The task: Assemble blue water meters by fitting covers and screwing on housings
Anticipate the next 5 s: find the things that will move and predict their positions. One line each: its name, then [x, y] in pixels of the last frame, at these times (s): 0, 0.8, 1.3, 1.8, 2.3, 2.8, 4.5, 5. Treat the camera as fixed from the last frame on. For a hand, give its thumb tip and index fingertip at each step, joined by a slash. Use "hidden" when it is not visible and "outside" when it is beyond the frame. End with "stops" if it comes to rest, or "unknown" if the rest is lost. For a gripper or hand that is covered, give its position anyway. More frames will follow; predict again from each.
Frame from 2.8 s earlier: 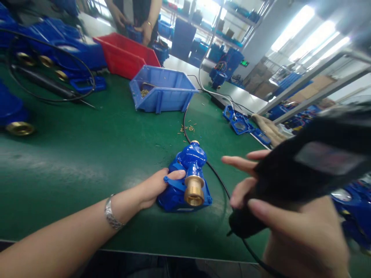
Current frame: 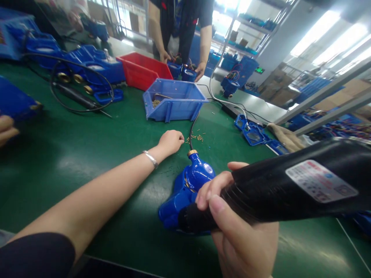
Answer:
blue water meter with closed housing: [190, 192] [190, 192] [190, 192] [196, 199] [195, 202] [191, 197] [213, 210] [203, 194]
black electric screwdriver: [278, 189] [266, 189] [269, 196] [264, 168] [259, 143] [252, 152] [276, 185] [282, 206]
small brass screw: [185, 141] [191, 189] hidden hidden hidden hidden hidden hidden
left hand: [187, 141]/[184, 142] [188, 184]/[185, 188] [188, 193]/[182, 202] [187, 214]/[189, 186] [192, 203]/[191, 188] [191, 204]/[194, 188] [232, 203]/[228, 192] [234, 237]/[224, 215]

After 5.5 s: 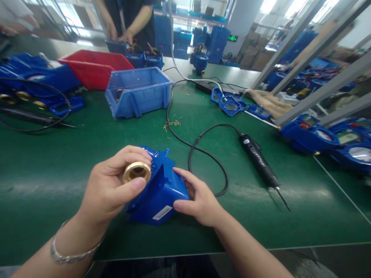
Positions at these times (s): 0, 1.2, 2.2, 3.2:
blue water meter with closed housing: [155, 187] [164, 183] [168, 184] [195, 192]
left hand: [148, 176]/[149, 169] [150, 191]/[155, 175] [185, 207]/[182, 184] [167, 213]/[187, 220]
right hand: [171, 208]/[171, 170] [191, 167]/[181, 159] [192, 174]/[181, 162] [212, 168]/[200, 175]

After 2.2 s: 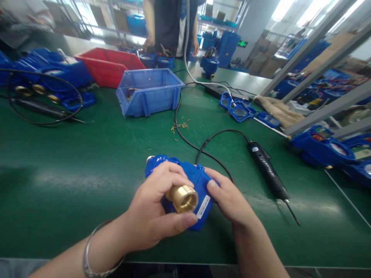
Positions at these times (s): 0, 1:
blue water meter with closed housing: [180, 189] [203, 199]
left hand: [200, 217]/[195, 191] [176, 219]/[198, 229]
right hand: [205, 181]/[191, 167] [223, 176]/[209, 182]

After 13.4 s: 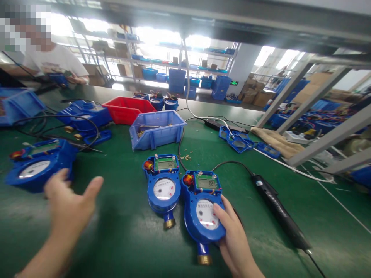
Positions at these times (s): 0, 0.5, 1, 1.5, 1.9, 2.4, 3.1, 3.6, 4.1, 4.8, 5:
blue water meter with exposed display: [163, 188] [147, 190] [128, 181] [107, 171] stops
blue water meter with exposed display: [204, 210] [198, 214] [190, 218] [187, 220] [192, 221] [193, 221] [193, 219] [191, 223] stops
blue display cover frame: [238, 143] [238, 143] [238, 143] [238, 143] [238, 143] [238, 143] [239, 144] [236, 150] [231, 149] [183, 166] [183, 165]
left hand: [103, 177]/[67, 168] [141, 186]/[139, 178] unknown
right hand: [212, 201]/[216, 189] [208, 213]/[210, 192] [202, 216]/[204, 195] [199, 220]/[202, 197] [198, 221]/[202, 197] [224, 182]/[223, 170] [238, 148]/[243, 146] [233, 157]/[237, 156] [225, 155]/[227, 153] [192, 194]/[197, 155] [195, 188]/[195, 157]

